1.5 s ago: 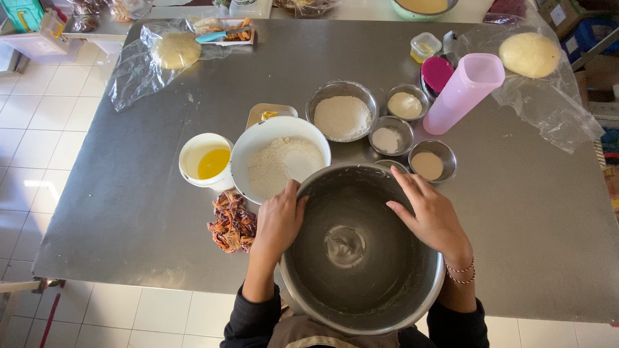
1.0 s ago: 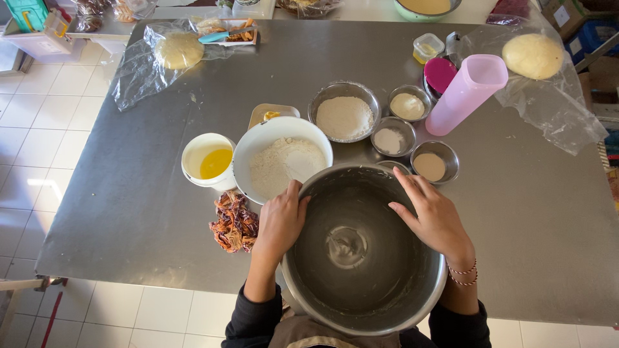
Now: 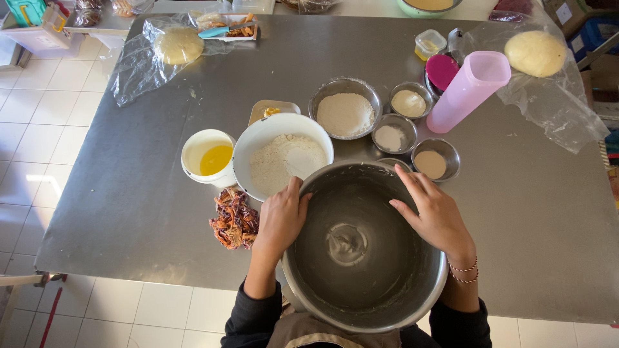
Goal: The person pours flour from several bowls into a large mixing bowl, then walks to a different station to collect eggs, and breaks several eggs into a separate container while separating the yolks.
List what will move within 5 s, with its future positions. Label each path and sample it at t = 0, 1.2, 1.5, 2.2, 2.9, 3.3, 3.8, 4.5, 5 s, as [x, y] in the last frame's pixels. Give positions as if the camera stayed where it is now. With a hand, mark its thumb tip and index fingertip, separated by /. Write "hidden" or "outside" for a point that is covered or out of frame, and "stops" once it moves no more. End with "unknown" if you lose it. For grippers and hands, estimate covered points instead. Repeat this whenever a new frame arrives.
large steel mixing bowl: [365, 246] [369, 236] [369, 236] [369, 236] [369, 236] [369, 236] [334, 232] [322, 194] [301, 249]
white enamel bowl with red polka dots: [283, 156] [283, 155] [288, 146] [288, 134] [286, 105] [288, 103] [281, 102] [324, 52] [328, 81]
left hand: [309, 193]/[300, 185] [248, 175]/[242, 175] [253, 175]/[246, 164] [249, 160]/[237, 148] [238, 121]/[238, 106] [241, 105]/[219, 94] [271, 181]/[285, 155] [276, 149]/[282, 114] [250, 103]/[228, 64]
right hand: [391, 203]/[399, 165] [330, 147]/[333, 149] [335, 137]/[336, 139] [336, 135]/[338, 134] [333, 120]/[335, 121] [335, 118]/[336, 120] [326, 114]/[324, 114] [387, 68]/[385, 62] [394, 110]/[391, 102]

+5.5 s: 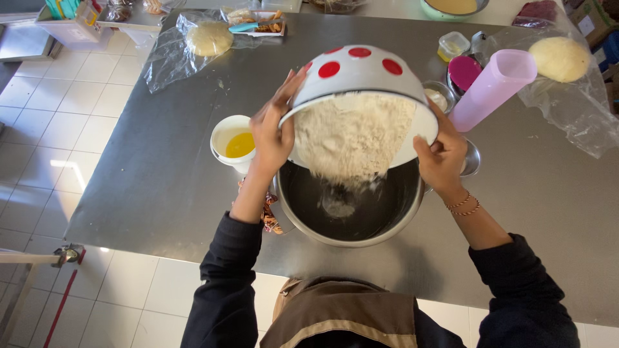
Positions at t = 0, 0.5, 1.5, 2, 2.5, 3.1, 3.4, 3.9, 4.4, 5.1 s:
white enamel bowl with red polka dots: [356, 114] [364, 128] [366, 158] [365, 158] [372, 151] [326, 85] [333, 89] [329, 132] [322, 152] [334, 131]
pink plastic dough scraper: [463, 72] [463, 72] [463, 72] [463, 72] [463, 72] [463, 72] [463, 72] [463, 72] [463, 72] [477, 59]
left hand: [288, 104]/[286, 105] [301, 141]/[295, 158] [280, 147]/[307, 96] [282, 130]/[306, 98] [293, 144]/[307, 97] [248, 141]/[238, 153] [261, 143]/[242, 142] [260, 153]/[247, 167] [253, 173]/[247, 180] [280, 159]/[275, 171]
right hand: [418, 137]/[423, 109] [406, 161]/[434, 120] [437, 173]/[447, 130] [438, 161]/[447, 122] [444, 135]/[445, 111] [423, 130]/[482, 34] [415, 139]/[427, 54] [613, 86]/outside [491, 73]/[499, 69] [497, 71]/[507, 66]

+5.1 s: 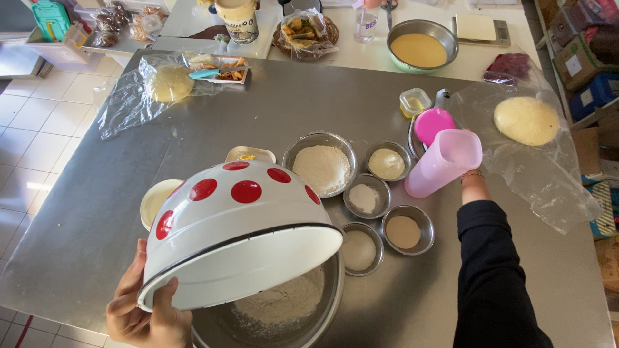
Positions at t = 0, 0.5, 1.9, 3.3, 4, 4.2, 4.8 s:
white enamel bowl with red polka dots: [242, 232] [250, 214] [274, 231] [275, 279] [266, 227] [225, 212] [295, 277]
pink plastic dough scraper: [433, 125] hidden hidden hidden hidden [227, 297] [261, 303]
left hand: [164, 275]/[152, 294] [166, 268]/[144, 274] [171, 278]/[160, 291] outside [148, 308]/[142, 324] [127, 300]/[115, 323] [177, 324]/outside

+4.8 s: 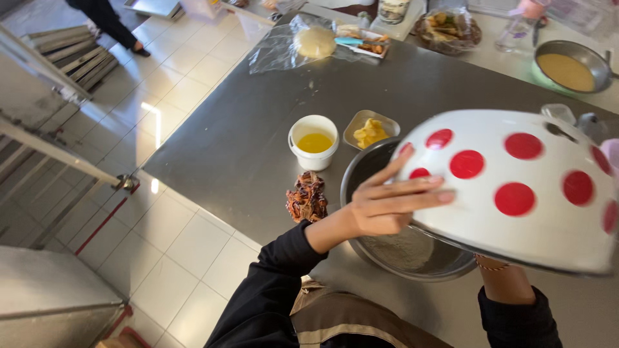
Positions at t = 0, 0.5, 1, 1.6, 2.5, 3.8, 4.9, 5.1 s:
white enamel bowl with red polka dots: [508, 189] [481, 159] [490, 171] [494, 124] [269, 79] [288, 91] stops
pink plastic dough scraper: [442, 213] [465, 225] [470, 244] [424, 218] [497, 269] [568, 342] [553, 285] [564, 293]
medium steel bowl with yellow outside: hidden hidden hidden hidden [459, 136] [453, 137] [498, 135] [493, 182]
left hand: [406, 189]/[399, 215] [400, 173]/[393, 199] [389, 184]/[379, 204] [362, 152]/[357, 166] [245, 107]/[238, 105] [417, 134]/[407, 133] [418, 124]/[422, 112] [410, 185]/[394, 189]
right hand: [460, 184]/[458, 170] [469, 225]/[455, 210] [473, 237]/[469, 219] [440, 231]/[435, 216] [500, 271]/[505, 264] outside/[576, 338] [570, 294]/[560, 279] [578, 303]/[572, 288]

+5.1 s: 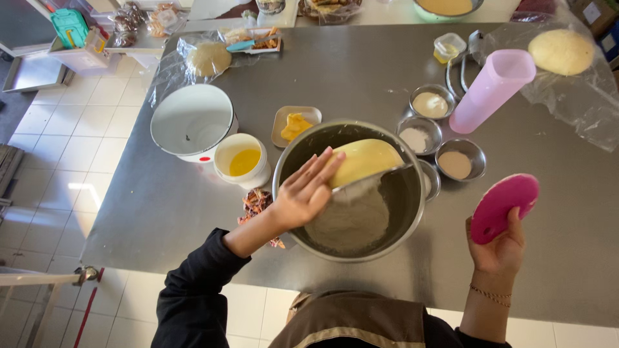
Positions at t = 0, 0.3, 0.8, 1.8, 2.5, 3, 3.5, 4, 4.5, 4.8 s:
pink plastic dough scraper: [504, 207] [512, 207] [390, 153] [385, 158] [369, 168] [360, 194] [339, 217] [362, 202] [384, 188] [351, 192]
medium steel bowl with yellow outside: [366, 167] [362, 190] [372, 176] [352, 160] [374, 173] [347, 149] [383, 170] [372, 161] [368, 141] [363, 126]
left hand: [328, 177]/[316, 188] [337, 218]/[320, 222] [321, 172]/[307, 183] [298, 146]/[305, 134] [311, 156]/[309, 166] [315, 154]/[301, 165] [344, 189]/[319, 196] [343, 192]/[311, 197] [309, 192]/[295, 195] [310, 173]/[301, 177]
right hand: [517, 210]/[508, 199] [523, 212]/[517, 197] [394, 162]/[394, 148] [392, 172]/[395, 159] [380, 172]/[384, 162] [368, 208]/[358, 198] [357, 215]/[347, 204] [393, 180]/[398, 182] [397, 190]/[397, 186] [376, 192]/[369, 182]

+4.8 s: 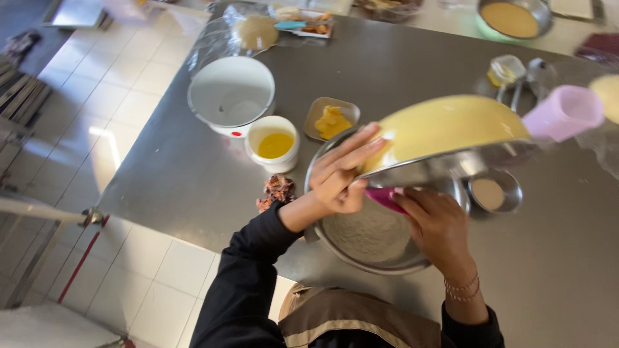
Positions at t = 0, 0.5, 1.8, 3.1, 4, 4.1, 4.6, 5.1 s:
pink plastic dough scraper: [386, 199] [472, 220] [518, 250] stops
medium steel bowl with yellow outside: [447, 141] [203, 49] [247, 101] stops
small steel sugar bowl: [464, 203] [464, 203] [464, 203] [401, 191] [461, 228] [458, 231] [462, 229] hidden
small steel yeast bowl: [494, 191] [494, 191] [494, 191] [494, 191] [494, 191] [494, 191] [501, 189] [431, 178]
left hand: [360, 174]/[347, 176] [162, 77]/[177, 97] [329, 170]/[323, 145] [332, 199]/[340, 167] [345, 188]/[345, 174] [349, 191]/[349, 177] stops
right hand: [410, 205]/[406, 193] [477, 221]/[479, 217] [519, 246]/[552, 256] [430, 202]/[421, 184] [479, 235]/[480, 236] [472, 235]/[475, 240] [509, 199]/[509, 198] [469, 196]/[475, 182]

